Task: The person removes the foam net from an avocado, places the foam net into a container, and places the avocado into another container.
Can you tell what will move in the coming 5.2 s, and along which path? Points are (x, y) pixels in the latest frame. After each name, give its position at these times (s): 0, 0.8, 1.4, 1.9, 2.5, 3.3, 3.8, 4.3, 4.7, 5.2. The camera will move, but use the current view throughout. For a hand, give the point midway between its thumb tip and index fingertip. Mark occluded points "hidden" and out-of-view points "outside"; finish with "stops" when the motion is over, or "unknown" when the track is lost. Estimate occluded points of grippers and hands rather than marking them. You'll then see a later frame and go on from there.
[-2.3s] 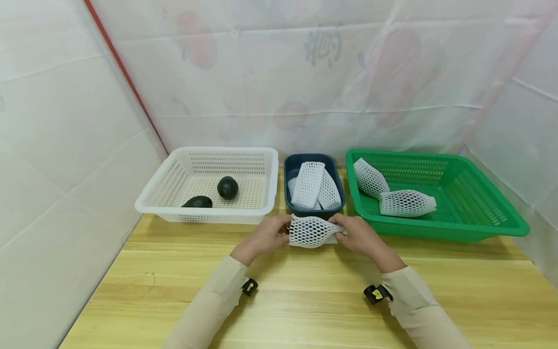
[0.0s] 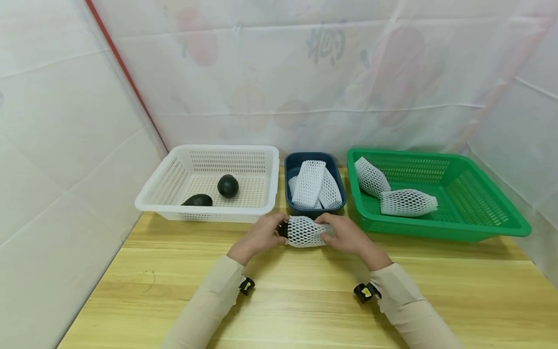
dark green avocado: (296, 230) (294, 231) (288, 232) (288, 233) (285, 231) (287, 232) (279, 236) (279, 241) (273, 237) (266, 228)
white foam net: (309, 232) (312, 233) (316, 234) (316, 235) (312, 233) (307, 234) (327, 236) (323, 229) (318, 218) (319, 193)
left hand: (292, 233) (294, 235) (290, 235) (288, 236) (292, 235) (296, 237) (286, 239) (286, 245) (280, 240) (272, 231)
right hand: (322, 232) (326, 231) (332, 232) (333, 233) (321, 228) (314, 234) (334, 234) (332, 227) (328, 209) (333, 182)

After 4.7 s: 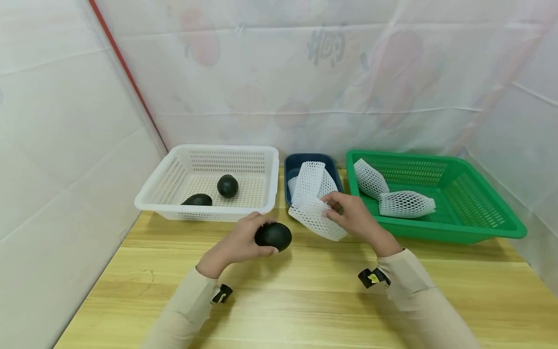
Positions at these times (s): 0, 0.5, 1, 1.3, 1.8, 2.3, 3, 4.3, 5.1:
dark green avocado: (273, 237) (266, 228) (256, 221) (253, 218) (252, 216) (244, 204) (237, 192) (231, 200) (226, 201)
white foam net: (317, 218) (319, 193) (320, 177) stops
left hand: (280, 240) (272, 231) (262, 221) (259, 219) (258, 215) (249, 205) (241, 192) (246, 198) (264, 205)
right hand: (327, 210) (332, 183) (336, 168) (340, 165) (338, 170) (320, 182) (294, 197) (292, 210) (322, 208)

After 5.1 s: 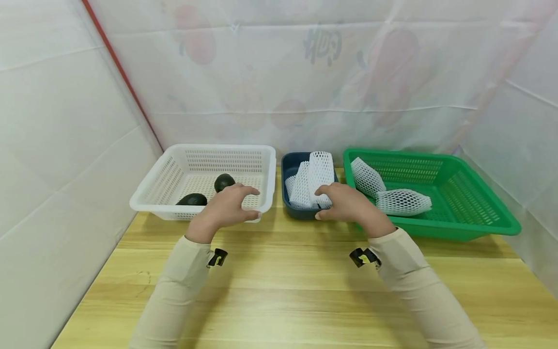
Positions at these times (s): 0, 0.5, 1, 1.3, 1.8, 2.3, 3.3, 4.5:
white foam net: (403, 203) (403, 203) (403, 203) (403, 203) (403, 203) (403, 203) (393, 200) (396, 190)
left hand: (262, 205) (275, 206) (288, 211) (295, 216) (303, 219) (310, 228) (334, 235) (341, 232)
right hand: (320, 207) (335, 201) (351, 197) (363, 195) (378, 193) (390, 195) (404, 199) (410, 192)

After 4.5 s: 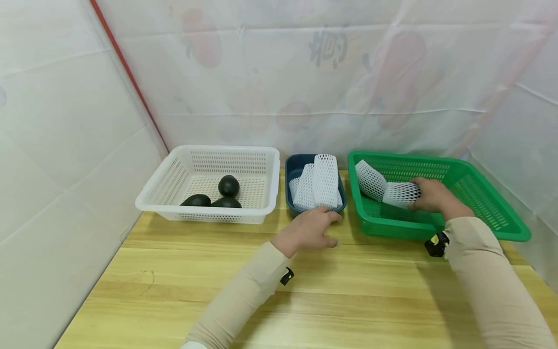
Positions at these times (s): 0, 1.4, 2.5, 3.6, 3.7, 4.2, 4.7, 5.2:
dark green avocado: hidden (399, 191) (374, 197) (343, 210) (339, 213) (327, 222) (321, 227) (315, 230)
white foam net: (402, 195) (389, 191) (364, 195) (333, 202) (329, 206) (318, 216) (314, 223) (309, 227)
left hand: (345, 235) (315, 235) (294, 239) (284, 238) (282, 239) (273, 240) (264, 240) (256, 241)
right hand: (416, 195) (401, 193) (375, 197) (344, 211) (341, 213) (330, 222) (323, 228) (317, 232)

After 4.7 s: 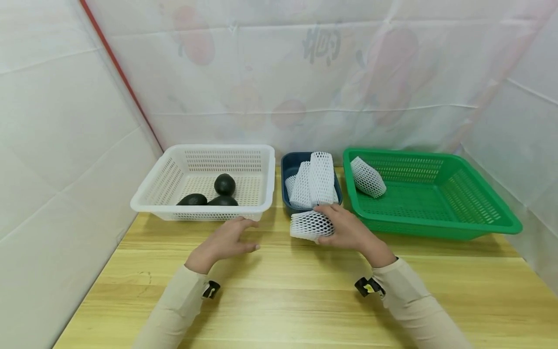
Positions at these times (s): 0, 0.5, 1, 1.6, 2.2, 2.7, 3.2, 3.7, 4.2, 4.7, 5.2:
dark green avocado: (317, 225) (312, 228) (313, 228) (312, 228) (313, 228) (313, 229) (313, 228) (312, 230) stops
left hand: (261, 238) (253, 240) (252, 239) (267, 241) (279, 237) (289, 233) (290, 227) (296, 229) stops
right hand: (320, 226) (314, 230) (316, 228) (322, 229) (329, 233) (332, 233) stops

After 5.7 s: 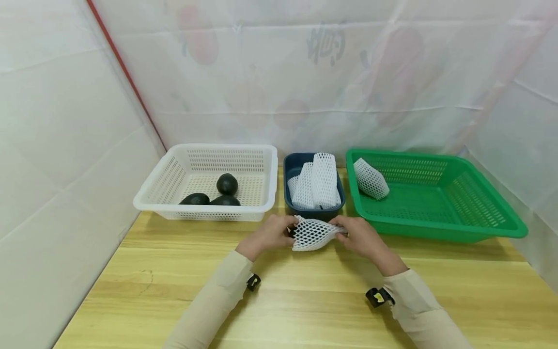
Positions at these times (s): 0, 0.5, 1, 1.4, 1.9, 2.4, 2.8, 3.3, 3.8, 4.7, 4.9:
dark green avocado: (307, 233) (296, 235) (294, 234) (294, 233) (295, 233) (293, 232) (290, 232) (287, 234) (290, 234) (284, 235) (283, 237)
right hand: (337, 233) (343, 236) (343, 234) (336, 231) (322, 235) (322, 235) (327, 233) (330, 235) (322, 234) (330, 233) (329, 232)

